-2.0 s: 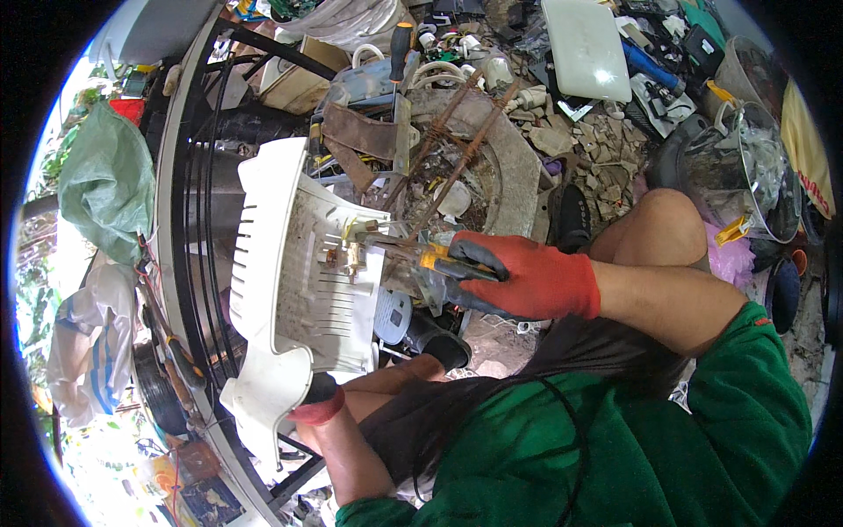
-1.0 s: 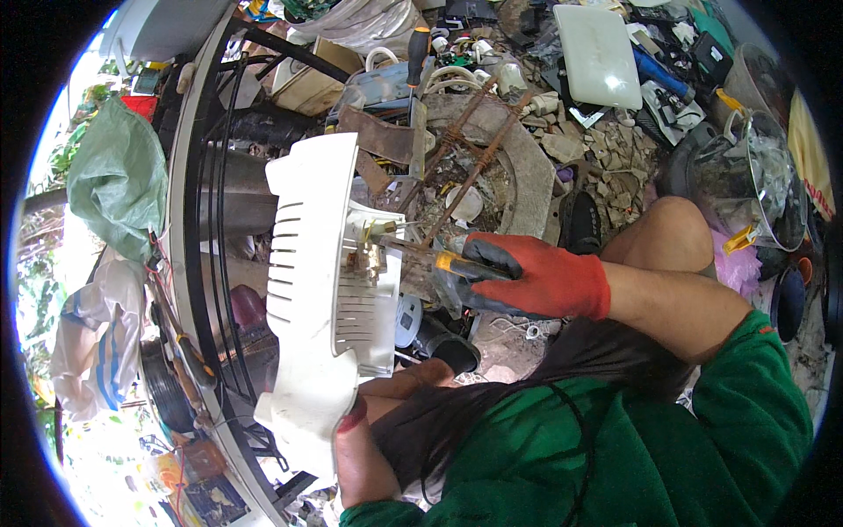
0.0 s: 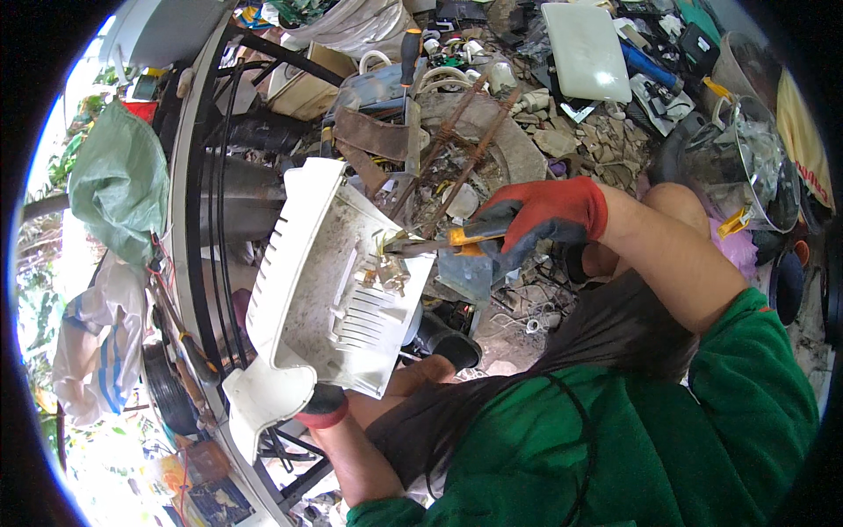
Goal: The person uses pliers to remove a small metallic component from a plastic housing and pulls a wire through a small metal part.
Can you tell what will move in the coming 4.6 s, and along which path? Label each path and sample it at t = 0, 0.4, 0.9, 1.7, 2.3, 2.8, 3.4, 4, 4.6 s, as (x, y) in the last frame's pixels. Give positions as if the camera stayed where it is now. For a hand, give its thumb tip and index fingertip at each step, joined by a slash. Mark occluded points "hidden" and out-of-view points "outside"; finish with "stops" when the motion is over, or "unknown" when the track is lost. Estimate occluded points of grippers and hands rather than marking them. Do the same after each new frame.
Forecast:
white vented plastic housing: (332, 290) (327, 277) (320, 293) (311, 299) (391, 243) (412, 217) (409, 219) (416, 207) (417, 201)
yellow-handled pliers: (456, 238) (440, 240) (440, 276) (442, 196) (471, 229) (484, 223) (491, 227) (564, 246) (542, 248)
left hand: (256, 381)/(252, 339) (272, 360)/(267, 329) (273, 350)/(280, 322) (249, 345)/(264, 302) (317, 239)/(351, 230) (341, 201)/(320, 207) (452, 278)/(421, 232) (468, 275)/(436, 233) (472, 270)/(443, 228)
right hand: (520, 269)/(495, 258) (485, 261)/(462, 237) (482, 325)/(460, 299) (485, 253)/(455, 201) (472, 273)/(460, 248) (479, 256)/(472, 247) (489, 250)/(482, 255) (583, 270)/(583, 248) (558, 266)/(556, 248)

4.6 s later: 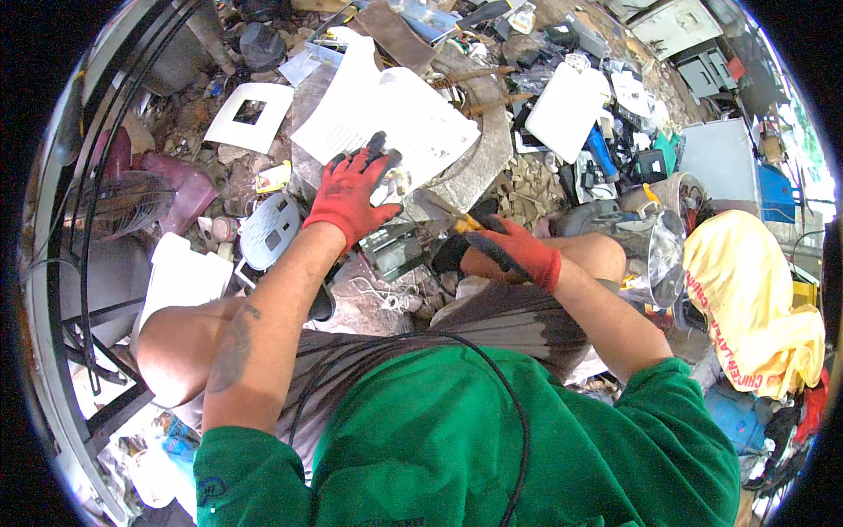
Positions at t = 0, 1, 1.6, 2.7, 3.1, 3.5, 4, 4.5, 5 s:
yellow-handled pliers: (464, 221) (446, 228) (445, 232) (417, 234) (407, 241) (414, 236) (412, 230) (410, 230) (409, 222)
right hand: (475, 241)/(473, 228) (462, 261)/(448, 227) (489, 249)/(448, 234) (451, 240)/(431, 252) (429, 258)/(406, 258) (446, 224)/(424, 238) (440, 227)/(427, 242) (438, 233)/(415, 241) (444, 223)/(418, 224)

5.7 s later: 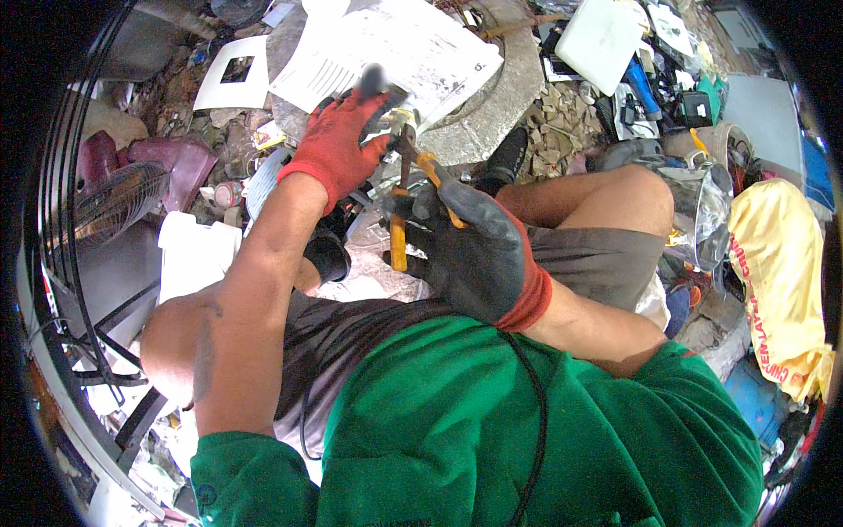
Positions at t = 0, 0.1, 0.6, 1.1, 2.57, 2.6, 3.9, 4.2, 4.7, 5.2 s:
white vented plastic housing: (387, 55) (384, 55) (384, 58) (384, 58) (384, 63) (384, 63) (409, 69) stops
yellow-handled pliers: (414, 177) (409, 178) (410, 195) (411, 196) (398, 194) (399, 193) (431, 200) (432, 199) (437, 200) (439, 200)
left hand: (381, 141)/(382, 96) (378, 140)/(380, 95) (383, 148)/(379, 95) (386, 154)/(385, 96) (388, 150)/(386, 94) (388, 150)/(386, 95) (412, 158)/(412, 104) (414, 158)/(412, 103) stops
right hand: (459, 188)/(428, 206) (453, 188)/(420, 201) (451, 204)/(420, 216) (445, 224)/(418, 228) (402, 248)/(387, 235) (400, 249)/(386, 234) (445, 251)/(414, 219) (446, 250)/(420, 218) (456, 244)/(435, 231) (456, 247)/(438, 238)

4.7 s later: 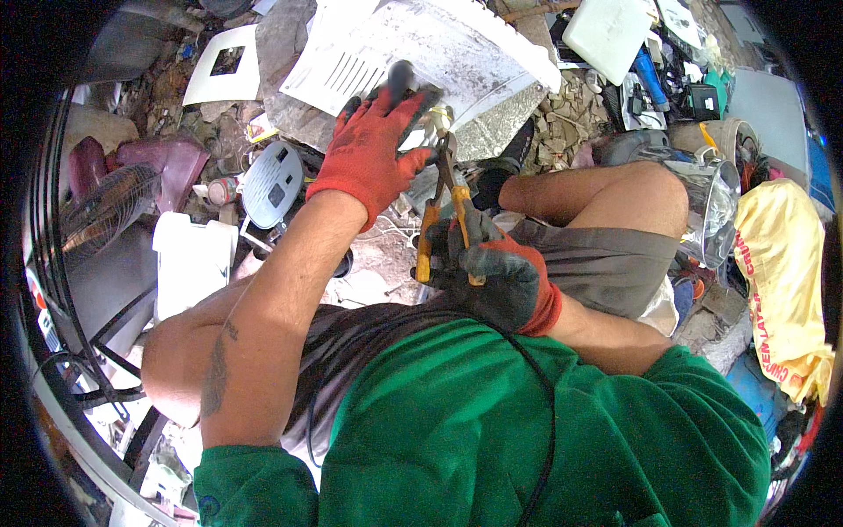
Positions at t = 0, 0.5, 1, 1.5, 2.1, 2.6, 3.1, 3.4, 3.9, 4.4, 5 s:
white vented plastic housing: (415, 57) (414, 56) (416, 58) (410, 55) (409, 50) (411, 47) (414, 47) (417, 43) (394, 34) (375, 37) (404, 45)
yellow-handled pliers: (447, 200) (449, 200) (454, 198) (456, 197) (448, 192) (446, 202) (502, 223) (617, 133) (545, 86) (540, 79) (544, 78)
left hand: (425, 154)/(414, 93) (426, 155)/(413, 94) (423, 155)/(417, 94) (413, 157)/(413, 94) (394, 134)/(414, 93) (396, 130)/(410, 89) (400, 138)/(410, 90) (403, 142)/(439, 124) (400, 147)/(435, 123) (388, 130)/(417, 126) (416, 119)/(441, 116)
right hand: (467, 248)/(445, 234) (468, 251)/(448, 241) (467, 216)/(435, 214) (459, 214)/(442, 217) (427, 211)/(445, 197) (424, 226)/(439, 203) (540, 245)/(523, 216) (651, 165)/(642, 155) (565, 88)/(553, 90) (547, 102)/(540, 100) (547, 102)/(537, 95)

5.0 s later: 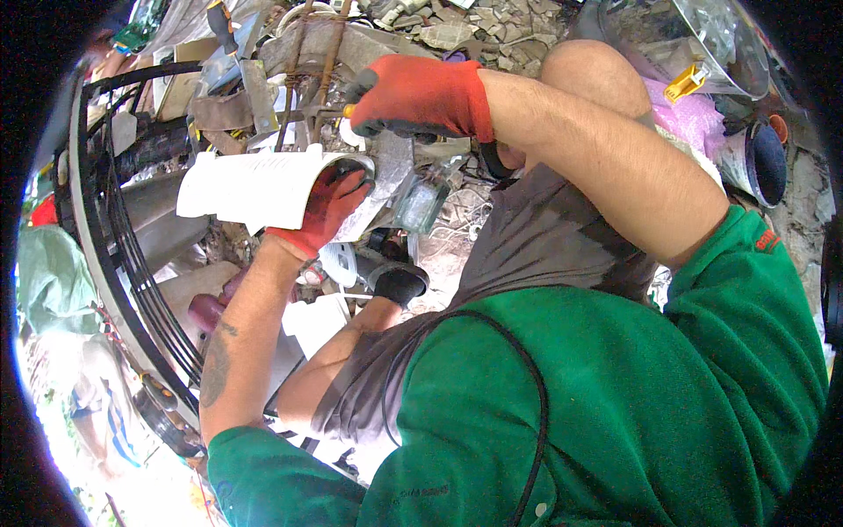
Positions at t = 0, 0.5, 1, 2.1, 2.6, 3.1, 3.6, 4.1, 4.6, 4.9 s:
yellow-handled pliers: (348, 113) (381, 80) (436, 188) (401, 244) (398, 238) (391, 237) (387, 234) (383, 238) (410, 227) (435, 186)
left hand: (342, 190)/(362, 169) (349, 215)/(350, 180) (343, 239)/(327, 218) (390, 245)/(408, 231) (386, 241)/(399, 225) (385, 243)/(396, 227) (377, 237)/(392, 222) (356, 220)/(326, 201) (348, 195)/(327, 172) (360, 204)/(332, 179)
right hand: (359, 131)/(367, 119) (381, 95)/(384, 85) (496, 235)/(484, 224) (424, 257)/(406, 254) (417, 253)/(398, 253) (406, 252)/(392, 255) (405, 248)/(387, 253) (424, 234)/(398, 244) (443, 263)/(423, 252) (482, 236)/(453, 190)

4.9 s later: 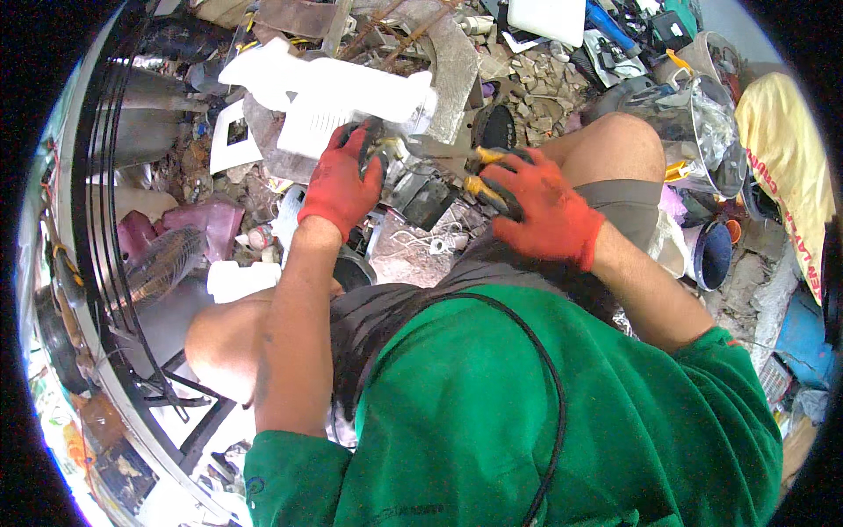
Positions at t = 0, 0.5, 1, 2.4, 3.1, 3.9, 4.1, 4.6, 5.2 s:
white vented plastic housing: (342, 103) (346, 126) (347, 131) (347, 133) (348, 132) (345, 131) (346, 128) (365, 99) (362, 90)
yellow-handled pliers: (472, 169) (467, 182) (471, 179) (465, 174) (465, 170) (447, 162) (469, 175) (482, 169) (482, 167)
left hand: (376, 164)/(358, 130) (417, 186)/(383, 141) (424, 182)/(386, 142) (424, 181)/(387, 139) (424, 178)/(389, 139) (417, 177)/(385, 140) (416, 180)/(383, 138) (396, 166)/(422, 144) (377, 166)/(414, 147)
right hand: (497, 226)/(485, 178) (488, 236)/(475, 193) (490, 233)/(481, 190) (491, 236)/(479, 188) (491, 230)/(478, 182) (482, 202)/(467, 178) (499, 215)/(484, 189) (511, 225)/(496, 208) (508, 224)/(489, 202)

